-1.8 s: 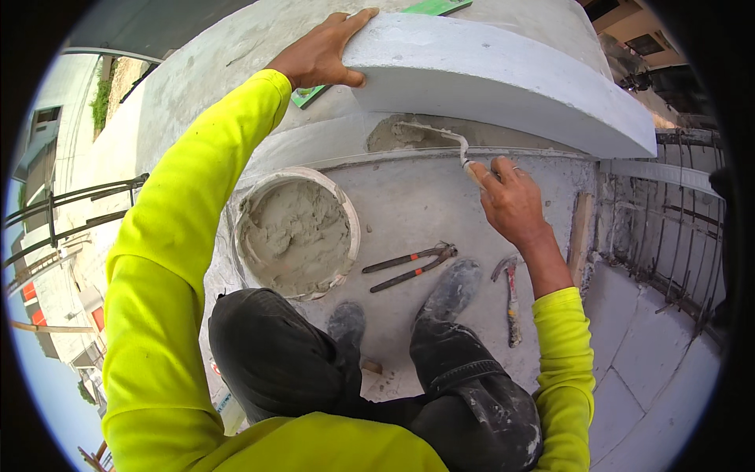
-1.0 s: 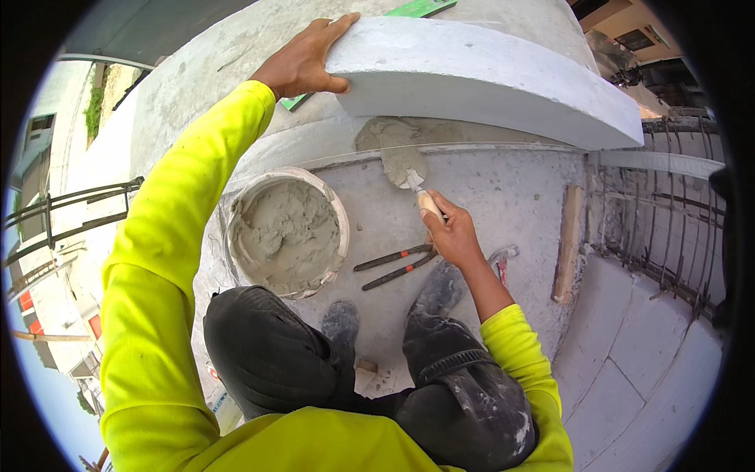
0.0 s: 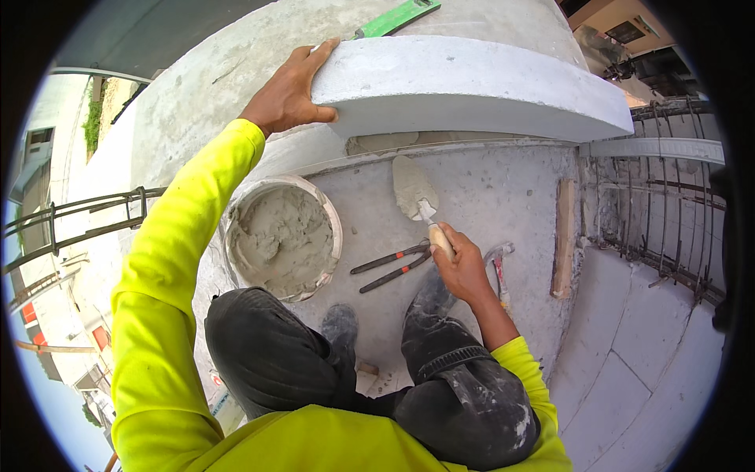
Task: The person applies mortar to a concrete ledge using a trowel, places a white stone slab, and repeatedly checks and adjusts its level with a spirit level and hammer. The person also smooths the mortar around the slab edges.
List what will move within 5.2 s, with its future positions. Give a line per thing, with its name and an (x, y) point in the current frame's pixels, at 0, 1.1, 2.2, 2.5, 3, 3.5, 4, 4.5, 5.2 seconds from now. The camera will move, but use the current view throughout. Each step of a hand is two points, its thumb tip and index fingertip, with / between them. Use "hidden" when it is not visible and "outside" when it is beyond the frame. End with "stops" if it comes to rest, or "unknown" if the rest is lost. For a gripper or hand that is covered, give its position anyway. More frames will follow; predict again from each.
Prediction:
white stone slab: (472, 86) (471, 100) (472, 110) (471, 109) (467, 106) (473, 114) stops
trowel with wooden handle: (425, 211) (318, 250) stops
green spirit level: (383, 24) (383, 24) (383, 24) (383, 24) (383, 24) (383, 24) (364, 38) outside (515, 74)
left hand: (329, 112)/(336, 40) (340, 145)/(336, 66) (324, 155)/(329, 73) (321, 154)/(329, 72) (331, 151)/(333, 70) (293, 83)/(277, 62) (305, 98)/(289, 87) (266, 76)/(229, 58) (349, 104)/(345, 63)
right hand: (433, 248)/(440, 223) (361, 285)/(338, 259) (554, 189)/(580, 164) (580, 132)/(557, 61) (576, 129)/(567, 70) (501, 305)/(515, 287) (498, 307)/(508, 293) (496, 303)/(505, 291) (494, 299)/(502, 290)

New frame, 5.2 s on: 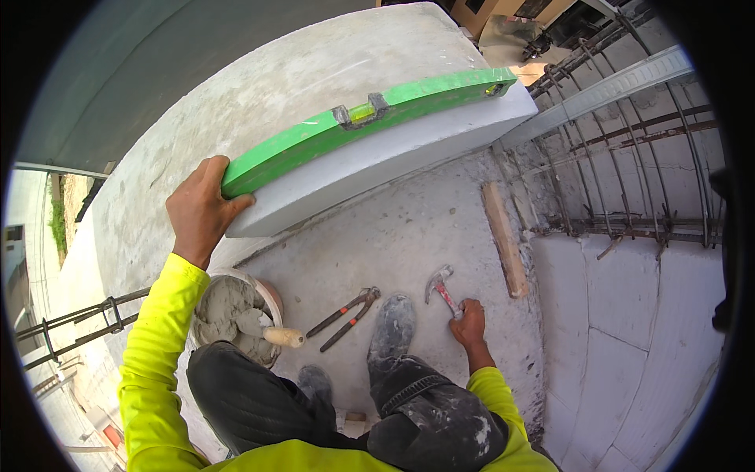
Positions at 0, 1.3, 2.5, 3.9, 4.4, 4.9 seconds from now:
red-handled claw hammer: (447, 296) (450, 298) (449, 297) (240, 233) (243, 241) (270, 272)
left hand: (244, 198)/(228, 165) (234, 208)/(213, 158) (218, 219)/(210, 177) (217, 207)/(216, 179) (217, 207)/(213, 179) (214, 219)/(210, 177)
right hand: (457, 319)/(461, 308) (457, 319)/(463, 308) (458, 320)/(464, 309) (325, 268)/(263, 232) (321, 274)/(261, 241) (337, 307)/(289, 273)

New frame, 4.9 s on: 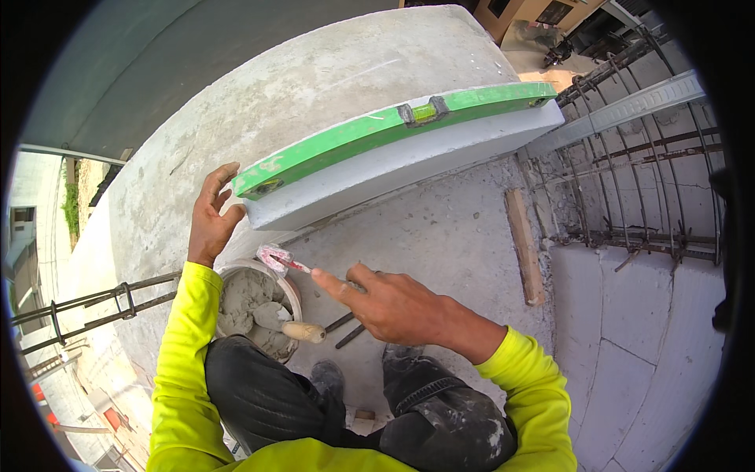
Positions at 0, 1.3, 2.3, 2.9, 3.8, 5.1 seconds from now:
red-handled claw hammer: (297, 267) (299, 264) (280, 214) (385, 277) (517, 320) (493, 85)
left hand: (239, 210)/(236, 167) (246, 208)/(246, 168) (257, 196)/(256, 172) (252, 210)/(241, 162) (218, 295)/(166, 232) (253, 261)/(262, 256)
right hand: (363, 304)/(317, 268) (364, 309)/(320, 267) (358, 266)/(301, 221) (416, 301)/(404, 271) (512, 336)/(521, 303) (519, 86)/(506, 94)

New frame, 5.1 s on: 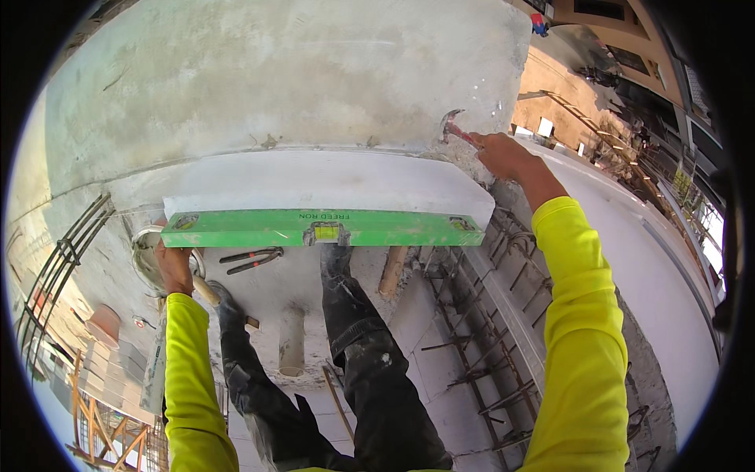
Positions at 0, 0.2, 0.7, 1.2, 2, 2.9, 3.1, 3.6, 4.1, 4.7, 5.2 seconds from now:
red-handled claw hammer: (467, 137) (466, 149) (459, 145) (420, 282) (289, 374) (282, 373) (288, 370) (291, 361) (294, 349) (268, 395) (278, 441)
green spirit level: (324, 229) (324, 229) (324, 229) (324, 229) (324, 229) (324, 229) (324, 229) (324, 229) (324, 229) (324, 229) (220, 299)
left hand: (173, 229)/(180, 219) (173, 228)/(183, 218) (177, 228)/(181, 215) (183, 209)/(187, 198) (177, 202)/(176, 188) (183, 205)/(184, 192) (187, 232)/(183, 212) (182, 253)/(176, 235) (238, 300)/(232, 282) (273, 378)/(279, 376) (268, 412)/(275, 418)
right hand: (486, 163)/(472, 151) (487, 164)/(475, 149) (482, 157)/(471, 147) (424, 259)/(453, 214) (277, 391)/(280, 372) (275, 389)/(282, 364) (281, 384)/(292, 360) (285, 375)/(297, 353) (285, 370)/(299, 348) (369, 304)/(378, 283) (320, 355)/(316, 345)

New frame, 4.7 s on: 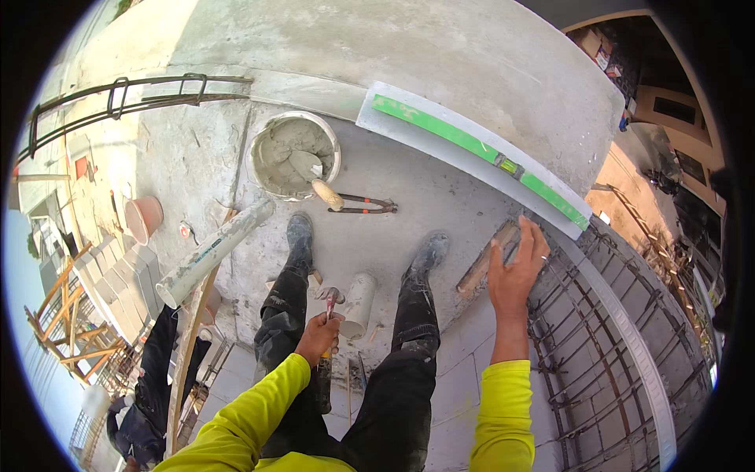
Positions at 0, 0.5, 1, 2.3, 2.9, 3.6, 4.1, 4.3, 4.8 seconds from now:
trowel with wooden handle: (316, 178) (316, 178) (316, 178) (316, 178) (316, 178) (316, 178) (315, 178) (343, 199) (394, 180)
red-handled claw hammer: (328, 336) (352, 364) (310, 360) (292, 380) (354, 305) (385, 255) (389, 265) stops
green spirit level: (486, 153) (398, 175) hidden hidden hidden hidden hidden hidden hidden
left hand: (343, 320)/(348, 322) (318, 356)/(322, 366) (258, 381)/(264, 384) (239, 387)/(247, 382) (308, 358)/(315, 345) (283, 363)/(276, 350) stops
right hand: (499, 252)/(522, 226) (493, 245)/(495, 233) (85, 420)/(78, 399) (174, 381)/(181, 372) (326, 358)/(336, 342) (365, 255)/(383, 239) (340, 209)/(348, 187) (375, 231)/(384, 210) (401, 217)/(414, 201)

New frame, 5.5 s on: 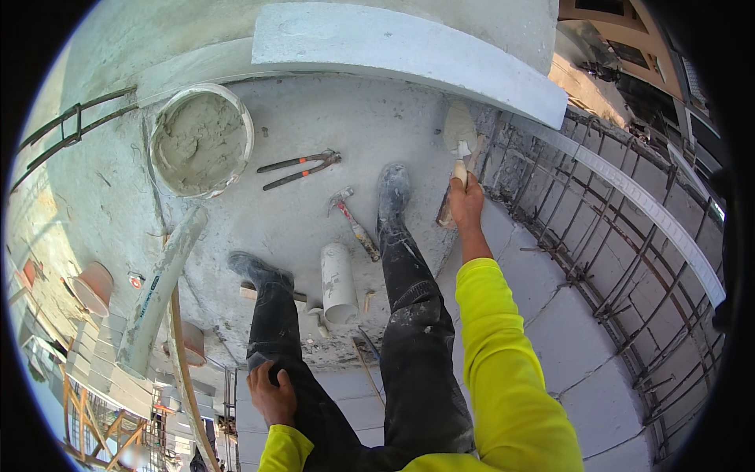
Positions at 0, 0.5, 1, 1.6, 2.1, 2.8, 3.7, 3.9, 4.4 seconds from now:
trowel with wooden handle: (461, 147) (479, 140) (400, 165) (607, 34) (532, 33) (528, 35) (530, 75) (525, 73) (546, 78)
left hand: (280, 375)/(271, 365) (272, 372)/(261, 361) (279, 368)/(268, 358) (427, 101)/(424, 42) (448, 106)/(443, 49) stops
right hand: (450, 176)/(464, 161) (481, 154)/(473, 149) (405, 186)/(401, 183) (589, 49)/(587, 42) (523, 47)/(526, 41) (531, 53)/(529, 44) (551, 74)/(544, 77) (544, 67)/(535, 68) (561, 70)/(553, 71)

